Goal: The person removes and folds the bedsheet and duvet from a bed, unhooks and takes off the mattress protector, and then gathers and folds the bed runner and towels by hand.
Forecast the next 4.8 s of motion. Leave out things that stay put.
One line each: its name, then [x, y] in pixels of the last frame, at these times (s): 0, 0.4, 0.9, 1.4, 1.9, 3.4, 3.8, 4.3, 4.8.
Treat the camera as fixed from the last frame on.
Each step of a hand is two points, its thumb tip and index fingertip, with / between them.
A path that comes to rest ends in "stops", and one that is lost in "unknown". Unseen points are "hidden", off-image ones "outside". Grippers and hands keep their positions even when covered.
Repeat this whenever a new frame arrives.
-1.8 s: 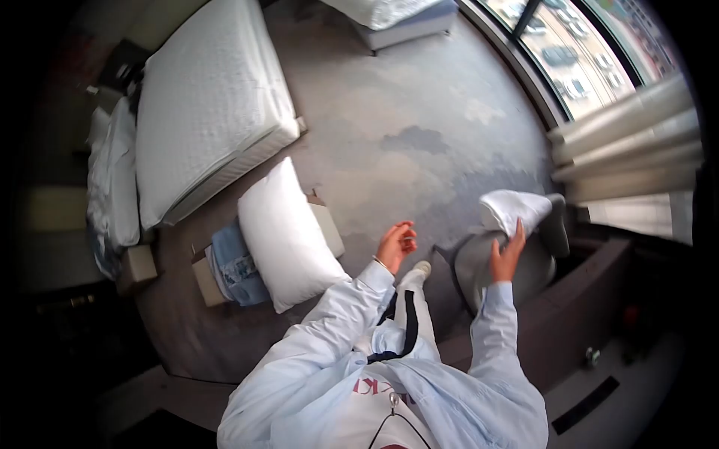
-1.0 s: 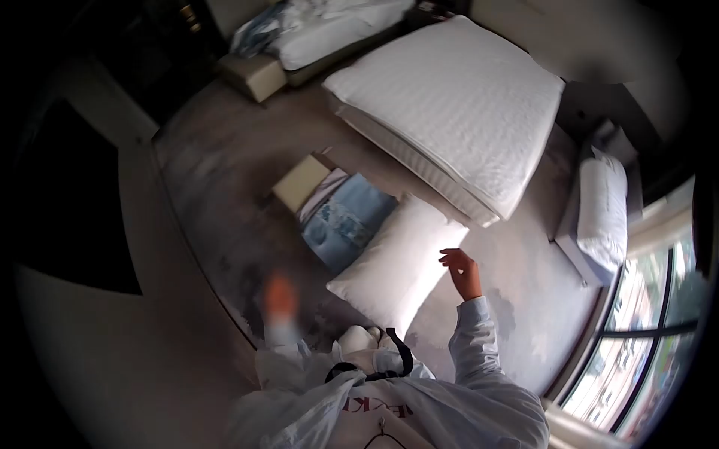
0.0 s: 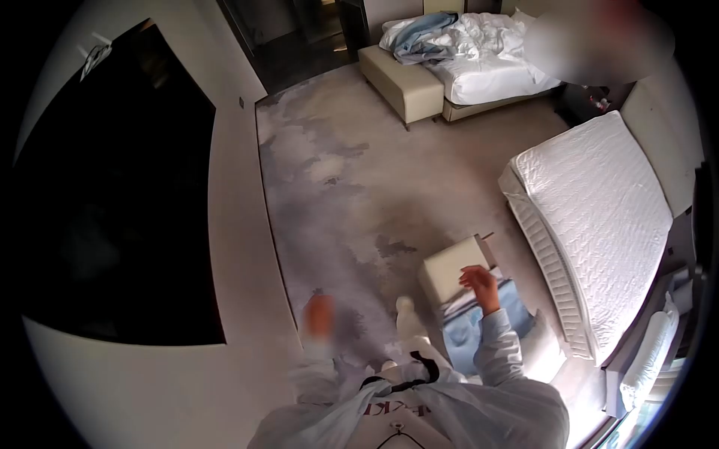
white duvet: [481, 37] [481, 37] [481, 37] [481, 37] [481, 37] [481, 37] [404, 37] [407, 10] [414, 22]
left hand: [323, 299]/[320, 308] [325, 178]/[317, 185] [384, 64]/[382, 67] [418, 47]/[418, 49] [368, 41]/[368, 42] [368, 22]/[371, 23] [386, 35]/[389, 36] [402, 3]/[404, 4] [400, 24]/[402, 23]
right hand: [468, 276]/[462, 271] [427, 144]/[421, 141] [491, 100]/[491, 101] [485, 70]/[483, 72] [415, 42]/[413, 43] [385, 28]/[387, 32] [395, 46]/[393, 55] [413, 18]/[416, 21] [403, 30]/[407, 31]

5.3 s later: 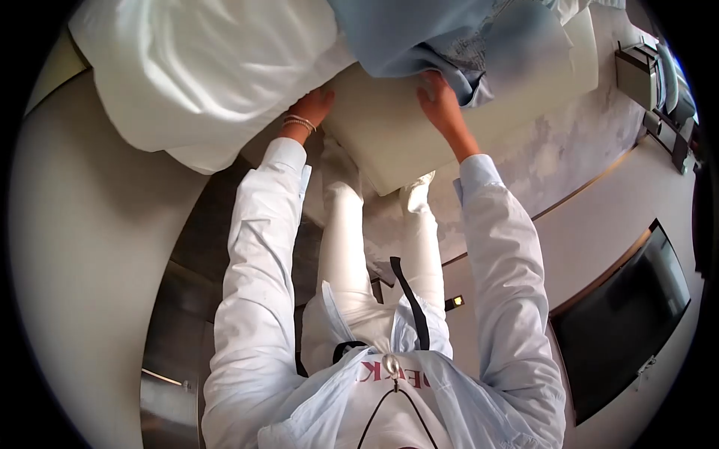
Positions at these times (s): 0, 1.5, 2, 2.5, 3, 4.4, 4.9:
blue and grey bed runner: [433, 39] [433, 39] [433, 39] [481, 171] [462, 256] [495, 391] [534, 374]
beige upholstered bench: [438, 118] [446, 134] [467, 184] [495, 130] stops
left hand: [330, 89]/[318, 78] [405, 221]/[392, 207] [431, 250]/[438, 227] [414, 252]/[416, 237] [426, 288]/[432, 266] [500, 405]/[505, 394] [494, 393]/[489, 424]
right hand: [419, 93]/[421, 73] [467, 180]/[497, 167] [463, 217]/[482, 206] [474, 213]/[477, 210] [456, 307]/[455, 303] [509, 386]/[512, 385] [542, 410]/[545, 412]

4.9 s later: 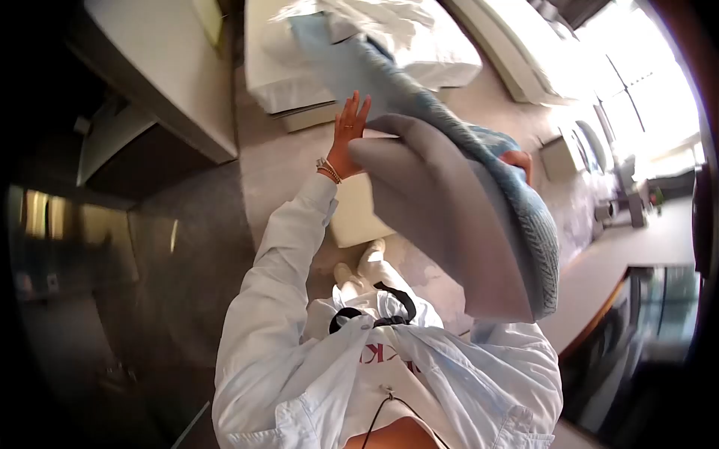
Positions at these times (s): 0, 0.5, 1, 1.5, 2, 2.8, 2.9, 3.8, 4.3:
blue and grey bed runner: [455, 180] [487, 239] [429, 227] [376, 195] [353, 197] [360, 203] stops
left hand: [382, 147]/[364, 100] [399, 226]/[401, 222] [384, 244]/[389, 244] [357, 231]/[357, 228] [352, 252]/[351, 251] [367, 233]/[358, 240] [381, 240]/[367, 245] [566, 194]/[562, 191] [591, 128]/[587, 126]
right hand: [497, 168]/[499, 157] [517, 209]/[521, 198] [473, 203]/[474, 194] [408, 165]/[403, 159] [370, 202]/[366, 188] [457, 186]/[452, 184] [490, 201]/[487, 198] [622, 245]/[622, 242] [618, 152]/[616, 150]

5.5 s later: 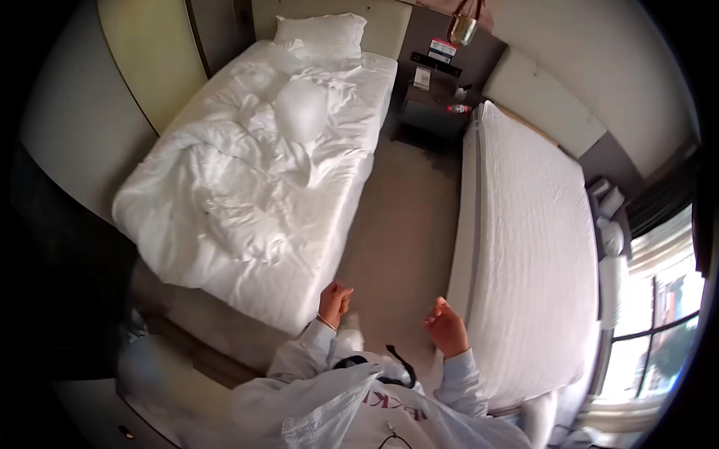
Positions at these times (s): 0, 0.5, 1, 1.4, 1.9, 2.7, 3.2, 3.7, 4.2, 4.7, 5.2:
white towel: [315, 140] [315, 140] [315, 140] [319, 115] [319, 172] outside outside outside [225, 416] stops
left hand: [350, 290]/[337, 296] [319, 193]/[313, 195] [324, 196]/[326, 199] [322, 175]/[300, 184] [307, 249]/[289, 237] outside outside outside [228, 431]/[234, 430] [249, 437]/[250, 434] [244, 427]/[241, 428]
right hand: [443, 303]/[440, 302] [352, 165]/[347, 166] [335, 146]/[339, 160] [309, 127]/[308, 126] [344, 267]/[327, 258] [334, 373]/[325, 380] outside outside [215, 389]/[208, 383] [221, 410]/[207, 402] [223, 395]/[216, 375]

